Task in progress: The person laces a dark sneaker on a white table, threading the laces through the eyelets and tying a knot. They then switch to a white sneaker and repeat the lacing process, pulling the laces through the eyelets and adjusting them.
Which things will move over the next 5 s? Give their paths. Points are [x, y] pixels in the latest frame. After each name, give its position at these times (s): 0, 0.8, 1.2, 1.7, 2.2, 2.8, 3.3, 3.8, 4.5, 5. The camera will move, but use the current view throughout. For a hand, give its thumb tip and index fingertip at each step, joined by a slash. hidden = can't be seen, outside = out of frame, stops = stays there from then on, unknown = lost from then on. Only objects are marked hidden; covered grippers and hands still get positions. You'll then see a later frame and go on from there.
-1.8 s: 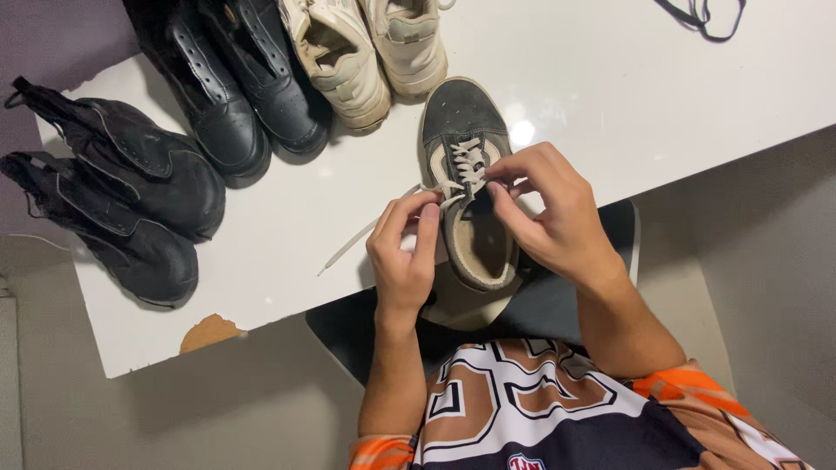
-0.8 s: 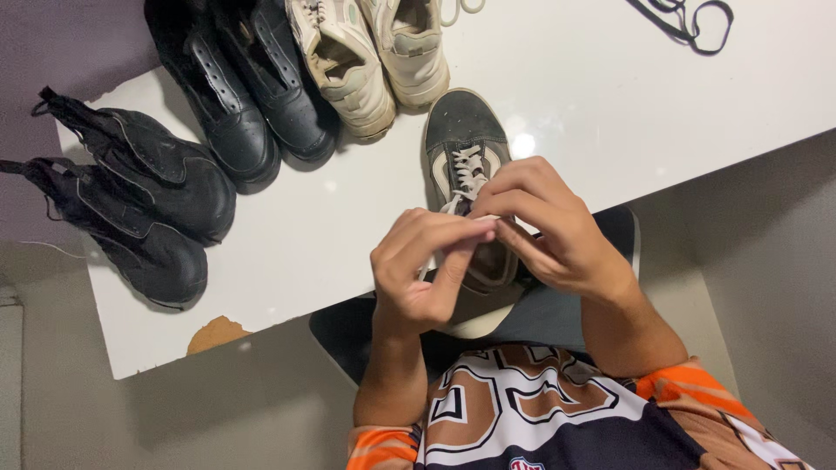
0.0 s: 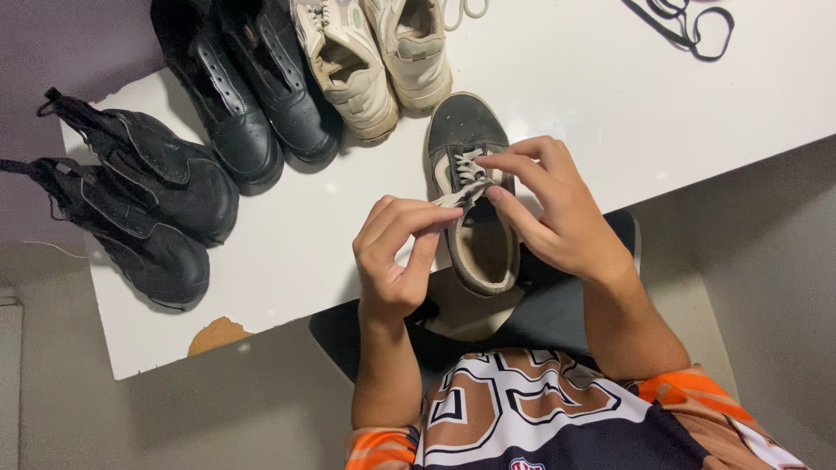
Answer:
left hand: [433, 224]/[449, 212] [462, 206]/[457, 176] [477, 206]/[478, 191] [485, 212]/[481, 199] [484, 213]/[491, 191] [478, 209]/[484, 189] [476, 205]/[463, 177] [456, 216]/[445, 167] [459, 240]/[471, 221] [466, 262]/[485, 233]
right hand: [493, 194]/[486, 164] [507, 201]/[497, 187] [505, 207]/[504, 180] [501, 208]/[501, 186] [503, 208]/[500, 190] [525, 194]/[523, 189] [600, 166]/[593, 160] [585, 176]/[583, 189] [540, 242]/[535, 245] [502, 266]/[518, 266]

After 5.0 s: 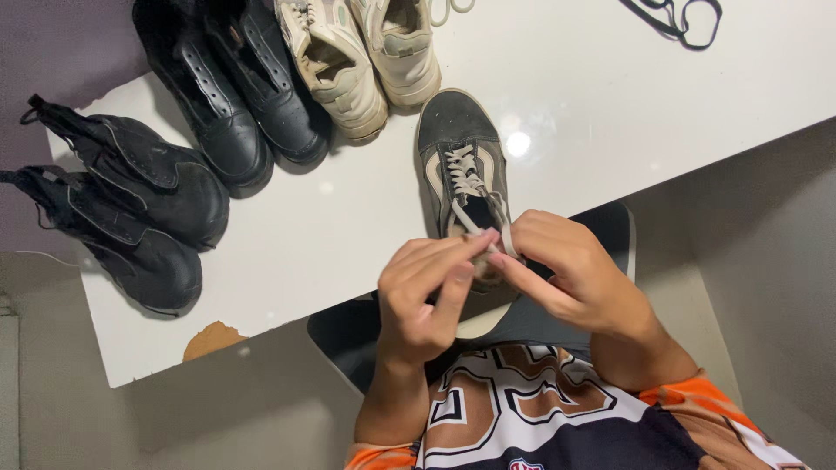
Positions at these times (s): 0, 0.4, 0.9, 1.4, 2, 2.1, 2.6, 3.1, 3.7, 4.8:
dark sneaker with white side stripe: [464, 189] [464, 189] [464, 189] [464, 189] [464, 189] [464, 189] [464, 189] [464, 189] [465, 186] [681, 108]
flat white shoelace: [466, 193] [460, 174] [461, 191] [464, 191] [463, 191] [461, 192] [462, 193] [463, 193] [466, 184] [649, 98]
left hand: [462, 258]/[480, 228] [478, 257]/[494, 230] [444, 218]/[448, 214] [443, 220]/[447, 209] [464, 237]/[463, 218] [464, 244]/[465, 217] [472, 241]/[460, 225] [477, 246]/[456, 238] [462, 227]/[440, 203] [637, 167]/[628, 130]
right hand: [498, 262]/[514, 261] [499, 271]/[522, 275] [491, 211]/[467, 226] [470, 260]/[467, 239] [483, 237]/[483, 223] [489, 240]/[483, 224] [513, 245]/[496, 218] [491, 241]/[481, 220] [497, 295]/[494, 248] [641, 228]/[710, 204]

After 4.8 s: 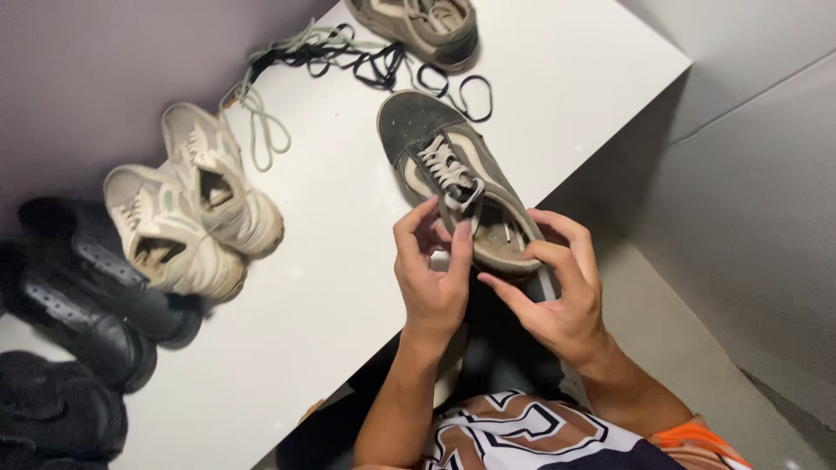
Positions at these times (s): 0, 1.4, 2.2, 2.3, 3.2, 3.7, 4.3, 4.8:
dark sneaker with white side stripe: [457, 183] [484, 48] stops
flat white shoelace: [448, 170] outside outside outside hidden hidden hidden hidden
white sneaker: [222, 180] [222, 180] [212, 210] [220, 205] [302, 301] [304, 320] [321, 335] [317, 337]
pale green shoelace: [261, 120] [261, 120] [261, 120] [261, 120] [261, 120] [261, 120] [261, 120] [287, 166]
left hand: [458, 232]/[438, 205] [446, 218]/[441, 207] [225, 279]/[216, 269] [231, 284]/[217, 271] [239, 283]/[241, 274] [237, 283]/[242, 273] [246, 282]/[249, 273] [243, 284]/[250, 274]
right hand: [488, 278]/[521, 246] [412, 162]/[422, 120] [238, 265]/[208, 244] [251, 267]/[229, 249] [351, 392]/[328, 369] [356, 433]/[333, 422] [316, 274]/[286, 265] [324, 275]/[315, 266]

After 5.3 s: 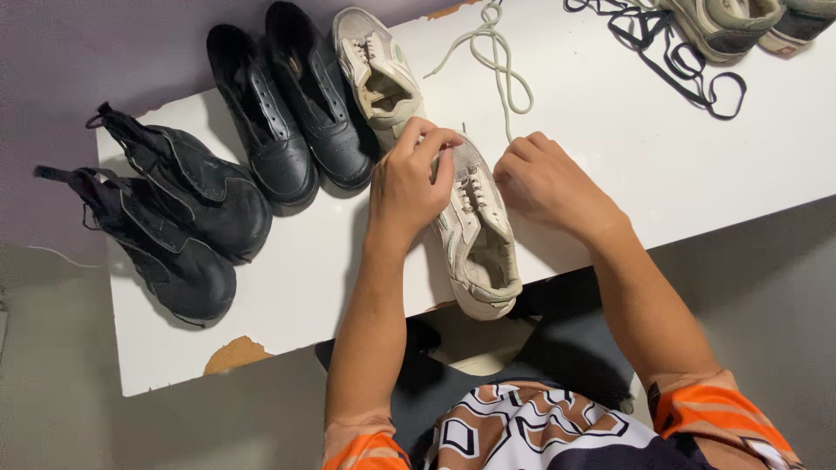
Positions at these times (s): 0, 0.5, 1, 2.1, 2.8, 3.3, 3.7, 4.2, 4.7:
white sneaker: [477, 231] [481, 230] [481, 231] [481, 215] [479, 206] stops
pale green shoelace: [502, 73] [520, 116] [499, 123] [511, 81] stops
left hand: [448, 150]/[456, 143] [455, 156]/[455, 155] [464, 184]/[453, 175] [470, 164]/[466, 156] [469, 155]/[465, 148] [470, 157]/[462, 150] [466, 155]/[461, 145] stops
right hand: [501, 193]/[498, 176] [546, 122]/[552, 107] [467, 123]/[457, 112] [489, 153]/[483, 139] [491, 158]/[497, 139] [488, 159]/[494, 142] [488, 154]/[496, 141] [485, 154]/[492, 138] [483, 153]/[488, 138]

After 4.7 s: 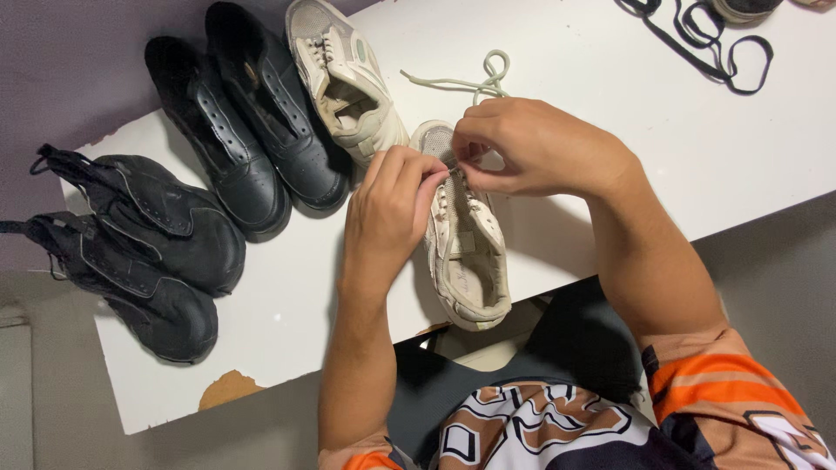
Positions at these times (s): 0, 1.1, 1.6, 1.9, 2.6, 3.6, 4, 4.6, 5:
left hand: [443, 177]/[436, 167] [448, 181]/[441, 170] [447, 184]/[440, 173] [446, 181]/[441, 172] [433, 167]/[426, 161] [438, 178]/[433, 169] [412, 170]/[402, 165] [428, 175]/[423, 172] [387, 166]/[386, 168]
right hand: [463, 177]/[468, 159] [456, 180]/[464, 164] [460, 180]/[455, 165] [453, 172]/[441, 162] [454, 189]/[449, 171] [454, 178]/[451, 159] [449, 182]/[452, 162] [446, 182]/[454, 165] [463, 175]/[452, 157]

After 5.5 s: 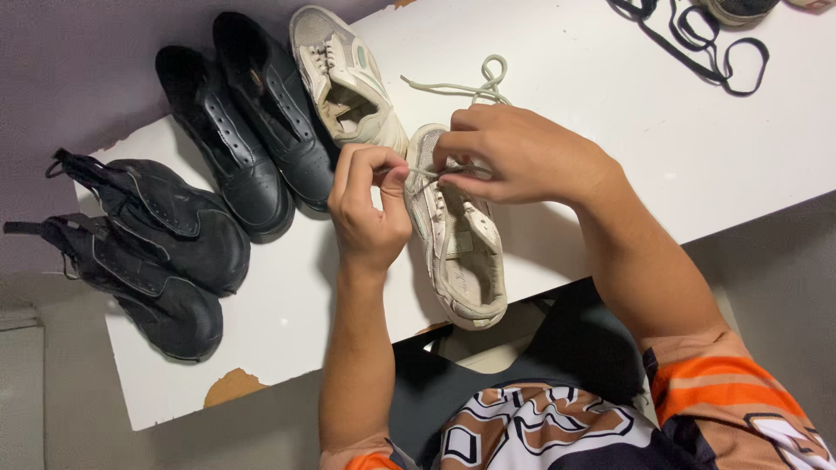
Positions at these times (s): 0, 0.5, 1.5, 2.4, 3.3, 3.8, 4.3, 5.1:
pale green shoelace: [485, 91] [493, 91] [496, 90] [495, 91] [437, 171] [435, 171] [441, 167] [457, 165]
left hand: [401, 159]/[395, 163] [426, 167]/[418, 148] [422, 166]/[427, 142] [418, 161]/[420, 144] [388, 173]/[385, 168] [394, 175]/[395, 153] [443, 180]/[439, 164] [359, 184]/[367, 180]
right hand: [448, 187]/[451, 166] [443, 185]/[453, 170] [435, 187]/[445, 168] [443, 186]/[449, 166] [443, 182]/[451, 164] [445, 184]/[453, 167] [440, 174]/[462, 163] [463, 133]/[480, 120]

